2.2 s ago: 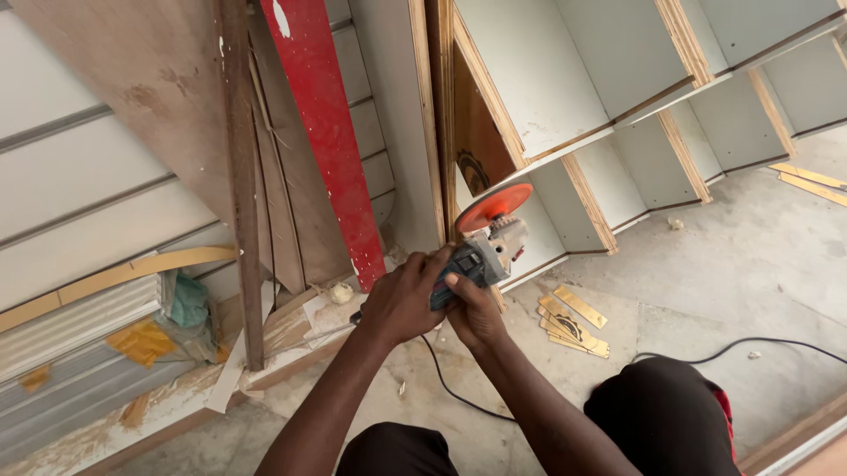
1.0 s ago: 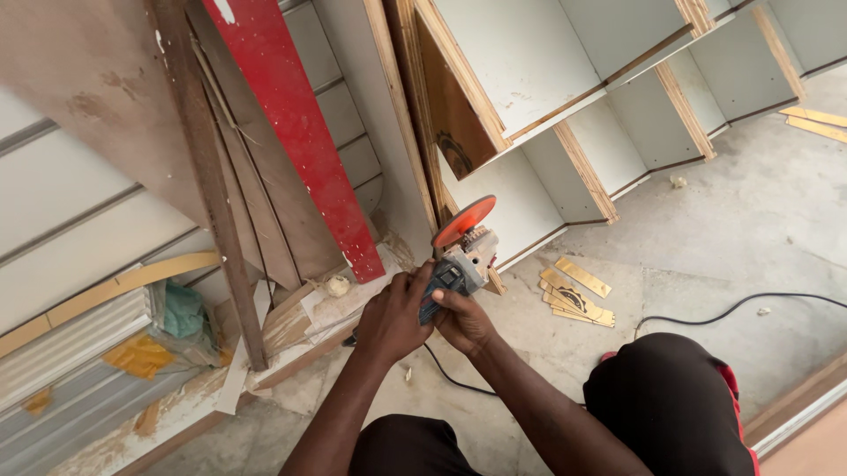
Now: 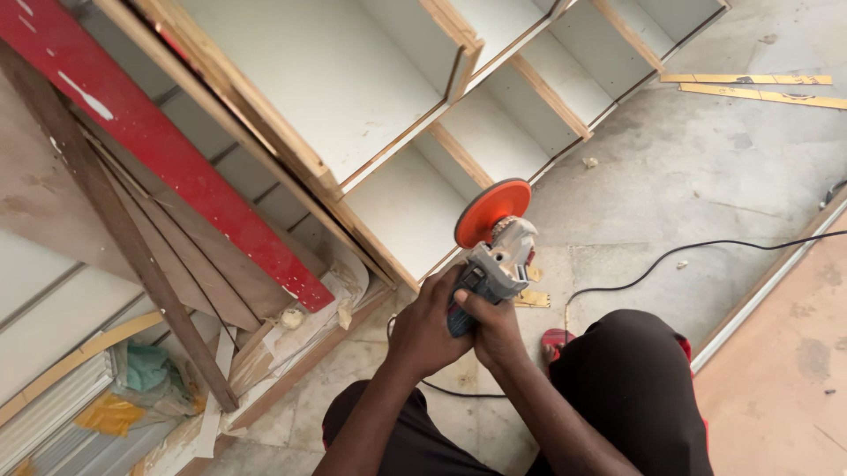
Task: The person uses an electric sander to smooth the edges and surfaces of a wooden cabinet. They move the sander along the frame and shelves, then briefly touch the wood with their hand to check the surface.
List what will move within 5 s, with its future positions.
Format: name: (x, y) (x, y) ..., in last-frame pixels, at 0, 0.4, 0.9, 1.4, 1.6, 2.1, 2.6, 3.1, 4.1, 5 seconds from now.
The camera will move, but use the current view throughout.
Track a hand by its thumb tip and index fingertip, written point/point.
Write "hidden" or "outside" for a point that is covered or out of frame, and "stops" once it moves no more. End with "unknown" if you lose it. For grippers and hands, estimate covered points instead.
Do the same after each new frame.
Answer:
electric sander with orange disc: (490, 268) (540, 244) (689, 199) (670, 208) (676, 212) (582, 228) (462, 262) (429, 255) stops
left hand: (476, 333)/(457, 263) (525, 310)/(504, 236) (657, 276)/(634, 197) (640, 284)/(622, 206) (644, 289)/(626, 211) (593, 311)/(541, 238) (504, 302)/(460, 274) (461, 284)/(429, 267) stops
right hand: (463, 296)/(466, 269) (514, 264)/(514, 241) (654, 223)/(655, 200) (639, 228)/(641, 208) (643, 231)/(645, 211) (562, 255)/(560, 237) (452, 281)/(461, 271) (419, 272)/(433, 259) stops

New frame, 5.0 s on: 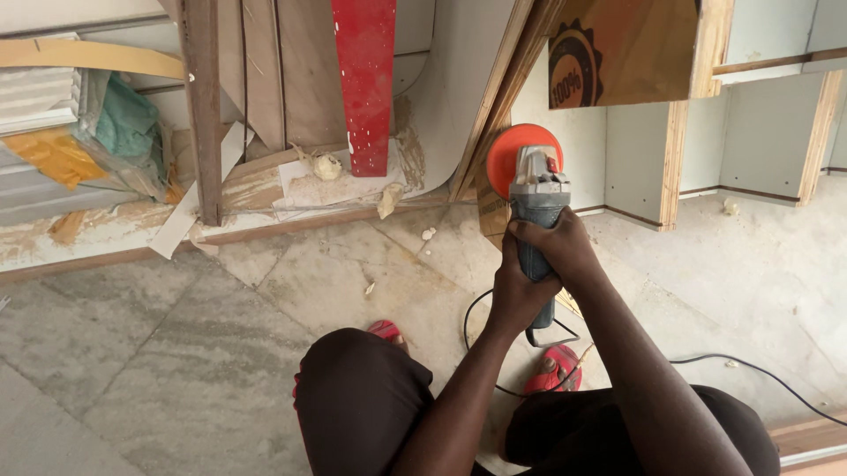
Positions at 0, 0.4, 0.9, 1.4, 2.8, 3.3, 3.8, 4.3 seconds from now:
electric sander with orange disc: (537, 210) (533, 209) (538, 220) (533, 225) (523, 236) (529, 276) (539, 234) (526, 245)
left hand: (565, 275)/(519, 221) (563, 274)/(514, 220) (563, 283)/(519, 229) (561, 290)/(512, 234) (543, 306)/(505, 240) (548, 348)/(507, 280) (556, 313)/(517, 241) (550, 322)/(505, 256)
right hand: (517, 226)/(525, 214) (513, 224)/(523, 211) (517, 237)/(524, 226) (514, 240)/(522, 227) (505, 253)/(510, 235) (510, 290)/(514, 277) (519, 252)/(522, 236) (505, 265)/(512, 246)

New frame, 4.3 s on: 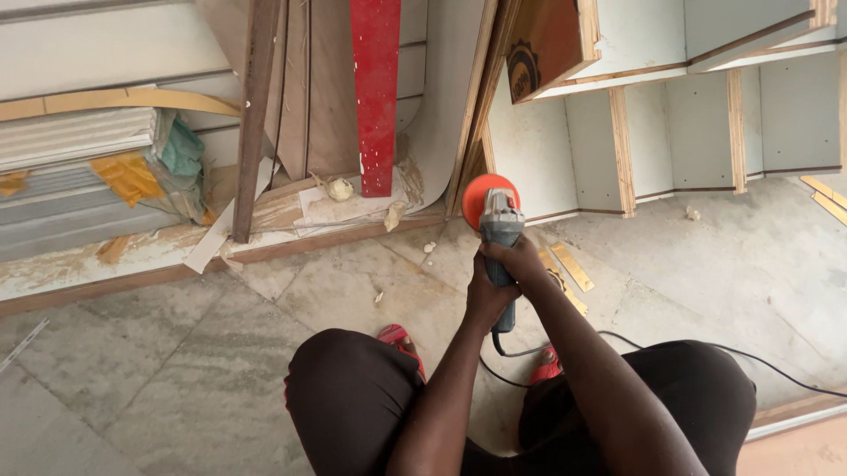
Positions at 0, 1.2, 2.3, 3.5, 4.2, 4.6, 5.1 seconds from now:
electric sander with orange disc: (500, 233) (525, 242) (511, 231) (517, 239) (519, 274) (535, 287) (530, 258)
left hand: (525, 287)/(486, 244) (535, 294)/(508, 244) (533, 283)/(499, 239) (537, 293)/(503, 246) (539, 331)/(506, 282) (552, 346)/(517, 293) (545, 317)/(509, 265)
right hand: (486, 248)/(491, 238) (600, 275)/(599, 273) (496, 243)/(501, 235) (501, 248)/(505, 241) (504, 286)/(509, 276) (520, 298)/(523, 290) (515, 271)/(515, 263)

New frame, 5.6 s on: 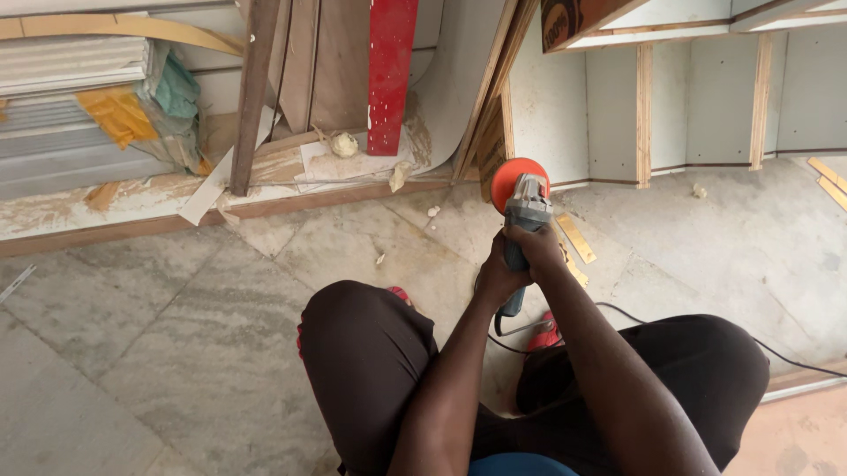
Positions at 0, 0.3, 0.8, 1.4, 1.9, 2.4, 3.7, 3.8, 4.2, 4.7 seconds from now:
electric sander with orange disc: (525, 219) (525, 237) (522, 253) (534, 264) (526, 246) (525, 259) (578, 252) stops
left hand: (539, 276)/(503, 227) (540, 294)/(505, 244) (539, 312)/(505, 261) (545, 323)/(511, 270) (535, 303)/(504, 252) (536, 317)/(505, 267) (562, 310)/(547, 252) (565, 310)/(552, 252) stops
right hand: (508, 229)/(513, 221) (508, 248)/(512, 238) (505, 264)/(510, 253) (517, 275)/(518, 267) (509, 257)/(514, 247) (509, 270)/(513, 261) (552, 256)/(558, 248) (556, 256)/(559, 250) (553, 257)/(554, 251) (562, 255)/(563, 252)

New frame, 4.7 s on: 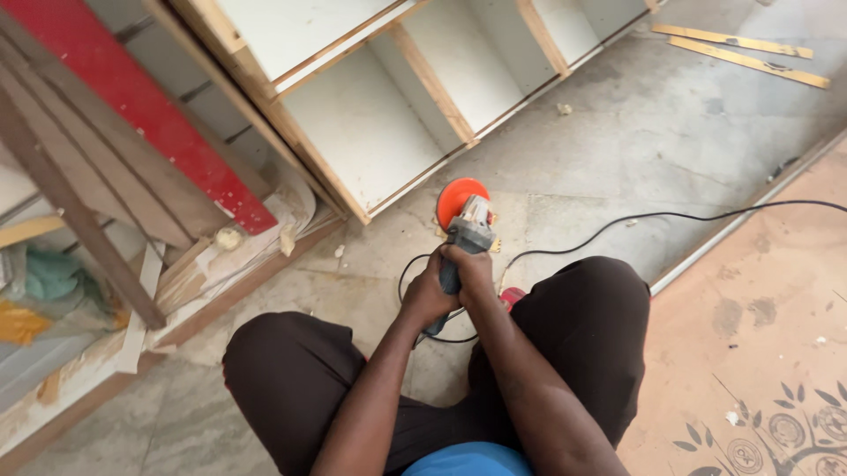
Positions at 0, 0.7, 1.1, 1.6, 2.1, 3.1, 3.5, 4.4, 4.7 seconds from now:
electric sander with orange disc: (466, 238) (508, 199) (612, 139) (752, 69) outside outside outside outside outside
left hand: (465, 297)/(441, 244) (486, 256)/(478, 206) (578, 190)/(575, 139) (734, 103)/(718, 52) outside outside outside outside outside
right hand: (446, 248)/(450, 242) (484, 199)/(490, 197) (586, 127)/(587, 131) (711, 61)/(709, 74) outside outside outside outside outside

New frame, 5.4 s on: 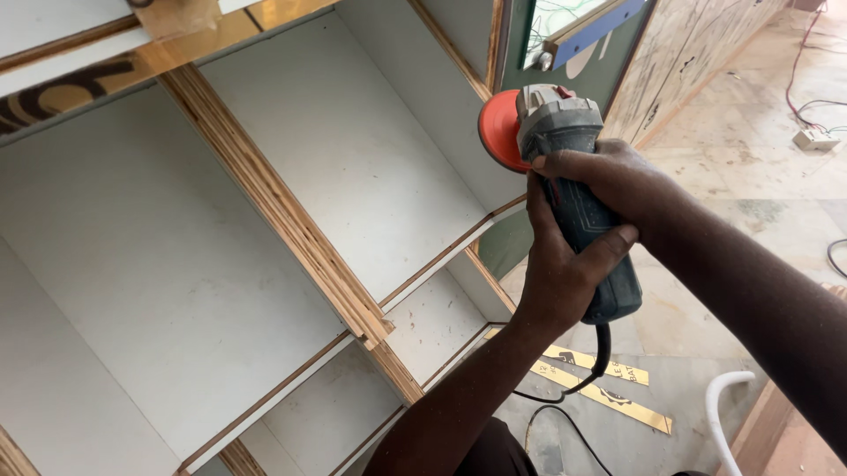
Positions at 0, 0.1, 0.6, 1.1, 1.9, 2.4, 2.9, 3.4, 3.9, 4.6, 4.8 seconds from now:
electric sander with orange disc: (566, 159) (569, 152) (584, 154) (606, 207) (590, 175) (620, 231) (610, 208) (610, 230) (627, 251) (616, 251) (625, 272)
left hand: (627, 233)/(538, 162) (630, 226)/(539, 157) (649, 236)/(556, 160) (675, 304)/(575, 214) (657, 262)/(560, 179) (687, 332)/(591, 235) (675, 309)/(578, 214) (677, 329)/(580, 233) (694, 359)/(603, 255) (682, 359)/(588, 256) (690, 386)/(601, 278)
right hand: (545, 167)/(555, 183) (548, 163)/(558, 176) (565, 166)/(567, 181) (587, 220)/(585, 227) (576, 185)/(575, 195) (606, 244)/(597, 247) (596, 224)/(591, 228) (595, 243)/(588, 240) (610, 265)/(604, 265) (599, 265)/(596, 262) (608, 287)/(604, 285)

